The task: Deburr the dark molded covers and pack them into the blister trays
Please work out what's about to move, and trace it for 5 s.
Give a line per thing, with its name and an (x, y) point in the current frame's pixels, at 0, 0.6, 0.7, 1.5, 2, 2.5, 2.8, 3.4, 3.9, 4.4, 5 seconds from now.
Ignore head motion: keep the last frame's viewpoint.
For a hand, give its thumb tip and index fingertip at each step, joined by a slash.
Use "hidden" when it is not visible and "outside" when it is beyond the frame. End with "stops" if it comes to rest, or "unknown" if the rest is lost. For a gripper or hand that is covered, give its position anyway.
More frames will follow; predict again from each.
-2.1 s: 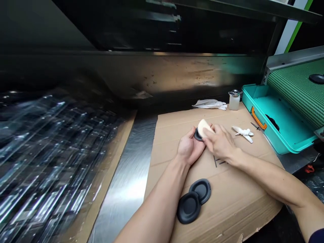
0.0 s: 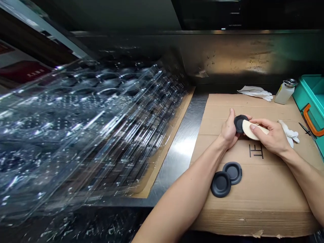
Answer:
cream half-round sponge: (252, 130) (248, 126) (253, 121) (260, 122) (259, 124) (259, 134) (259, 134) hidden hidden hidden hidden
small white cloth: (290, 134) (290, 134) (290, 134) (290, 134) (290, 134) (290, 134) (282, 132) hidden hidden hidden (255, 127)
dark round molded cover: (240, 124) (242, 126) (244, 125) (238, 120) (237, 116) (240, 118) (240, 120) (249, 133) (249, 134) (248, 133) (244, 128)
left hand: (233, 104)/(251, 117) (239, 107)/(248, 120) (239, 108)/(248, 120) (234, 114)/(248, 112) (230, 111)/(246, 111) (230, 103)/(243, 113) (232, 102)/(243, 112) (249, 113)/(257, 135) (250, 114)/(253, 140) (248, 113)/(254, 138) (236, 111)/(252, 126)
right hand: (251, 127)/(248, 123) (253, 122)/(252, 117) (252, 122)/(251, 117) (260, 120)/(261, 117) (259, 121)/(259, 118) (274, 118)/(275, 117) (272, 118)/(270, 119) (253, 126)/(250, 129) (253, 127)/(251, 132) (252, 126)/(250, 130) (259, 123)/(257, 126)

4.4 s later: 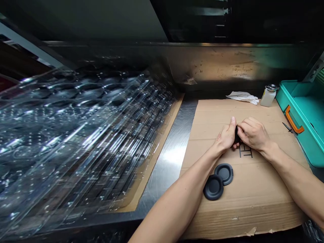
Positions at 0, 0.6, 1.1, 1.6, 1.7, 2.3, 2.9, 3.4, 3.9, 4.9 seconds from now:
cream half-round sponge: hidden hidden (246, 133) (249, 130) (249, 129) (247, 131) (246, 128) (246, 124) (236, 118) (241, 122)
small white cloth: hidden (242, 129) hidden hidden hidden hidden (271, 136) stops
dark round molded cover: (236, 134) (232, 131) (226, 125) (230, 121) (230, 122) (218, 116) hidden hidden (217, 116) (217, 116)
dark round molded cover: hidden hidden hidden hidden hidden outside outside (232, 119) (230, 126) (230, 126)
left hand: (235, 117)/(242, 139) (224, 115)/(240, 128) (220, 116)/(233, 120) (240, 128)/(227, 106) (239, 128)/(227, 109) (219, 108)/(215, 109) outside (228, 103)/(239, 113) (226, 118)/(236, 118) (224, 117)/(233, 119)
right hand: (240, 128)/(239, 132) (246, 124)/(245, 128) (246, 129)/(248, 124) (244, 133)/(245, 126) (244, 133)/(245, 126) (242, 134)/(243, 128) (238, 135)/(240, 132) (242, 131)/(242, 126) (232, 127)/(230, 122) (237, 133)/(235, 128)

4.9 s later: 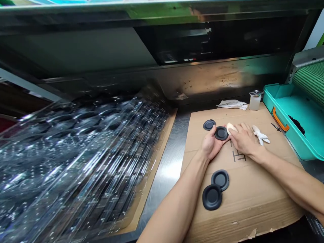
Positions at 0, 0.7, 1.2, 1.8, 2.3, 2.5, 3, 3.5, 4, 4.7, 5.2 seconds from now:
cream half-round sponge: (231, 128) (223, 132) (223, 132) (223, 132) (223, 132) (235, 135) (230, 135) (231, 135) (230, 136) stops
small white cloth: (261, 136) (247, 135) (232, 138) (245, 152) (264, 143) (265, 136) stops
dark round molded cover: (220, 180) (220, 180) (220, 180) (220, 180) (220, 180) (220, 180) (220, 180) (220, 180) (223, 180) (199, 158) (199, 157)
dark round molded cover: (212, 197) (212, 197) (212, 197) (212, 197) (212, 197) (212, 197) (212, 197) (212, 197) (215, 192) (195, 163) (195, 163)
dark round molded cover: (221, 133) (205, 127) (227, 140) (230, 146) (222, 137) (223, 138) (206, 154) (210, 198) (214, 191) (195, 161) (194, 161)
left hand: (215, 126)/(223, 126) (199, 123)/(209, 118) (221, 130)/(235, 135) (228, 127)/(237, 142) (229, 135)/(219, 122) (227, 133)/(220, 123) (207, 142)/(209, 149) (212, 188)/(209, 177) (220, 197)/(219, 175) (203, 161)/(195, 149) outside
right hand: (228, 139)/(226, 134) (239, 126)/(240, 120) (232, 135)/(229, 135) (233, 137)/(233, 140) (251, 128)/(250, 128) (236, 139)/(230, 127) (231, 141)/(230, 133) (231, 142)/(230, 134) (230, 143)/(230, 135) (230, 145)/(230, 137) unknown

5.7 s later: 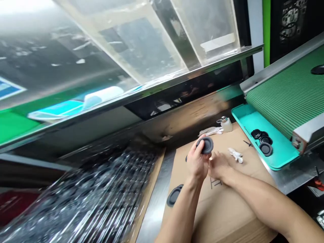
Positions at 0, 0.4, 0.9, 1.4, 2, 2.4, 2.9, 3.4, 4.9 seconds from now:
cream half-round sponge: (196, 165) (192, 166) (195, 158) (194, 167) (195, 157) (199, 154) (206, 154) (220, 157) (220, 157)
small white cloth: (236, 155) (236, 155) (236, 155) (236, 155) (236, 155) (236, 155) (236, 155) (220, 150) (223, 114)
dark round molded cover: (205, 146) (202, 158) (198, 160) (201, 156) (203, 160) (204, 158) (198, 161) (199, 161) (208, 162)
left hand: (205, 139)/(206, 136) (188, 155)/(203, 153) (195, 155)/(200, 154) (194, 154)/(202, 150) (196, 155)/(203, 152) (195, 156)/(202, 153) (189, 158)/(200, 153) (189, 158)/(201, 153) (199, 154)/(209, 153)
right hand: (206, 165)/(207, 159) (201, 168)/(197, 162) (203, 162)/(202, 156) (202, 161)/(201, 158) (203, 154)/(203, 152) (205, 155)/(207, 154) (212, 147)/(215, 146) (221, 149)/(226, 149) (227, 112)/(226, 112)

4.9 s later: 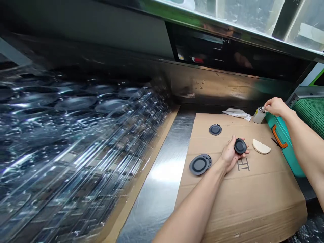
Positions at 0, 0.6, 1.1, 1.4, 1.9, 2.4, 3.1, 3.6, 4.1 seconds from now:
small white cloth: (264, 109) (244, 140) (243, 146) (246, 142) (249, 135) (257, 135) (247, 141) (243, 148) (243, 148)
right hand: (265, 109)/(264, 108) (239, 141)/(238, 143) (238, 142)/(237, 144) (238, 142)/(237, 145) (247, 133)/(245, 135) (254, 132)/(253, 135) (247, 138)/(246, 140) (239, 143)/(237, 146) (239, 141)/(237, 144)

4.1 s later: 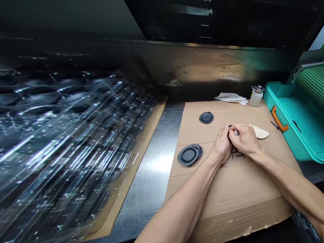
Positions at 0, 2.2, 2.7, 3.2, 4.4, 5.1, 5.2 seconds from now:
cream half-round sponge: (260, 133) (260, 133) (260, 133) (260, 133) (227, 120) (246, 113) (245, 115)
small white cloth: (236, 133) (270, 122) stops
dark round molded cover: hidden outside outside outside (222, 128) (224, 129) (224, 129)
right hand: (232, 126)/(231, 130) outside outside outside (223, 133)/(221, 126) (242, 117)/(245, 110) (239, 120)/(242, 112)

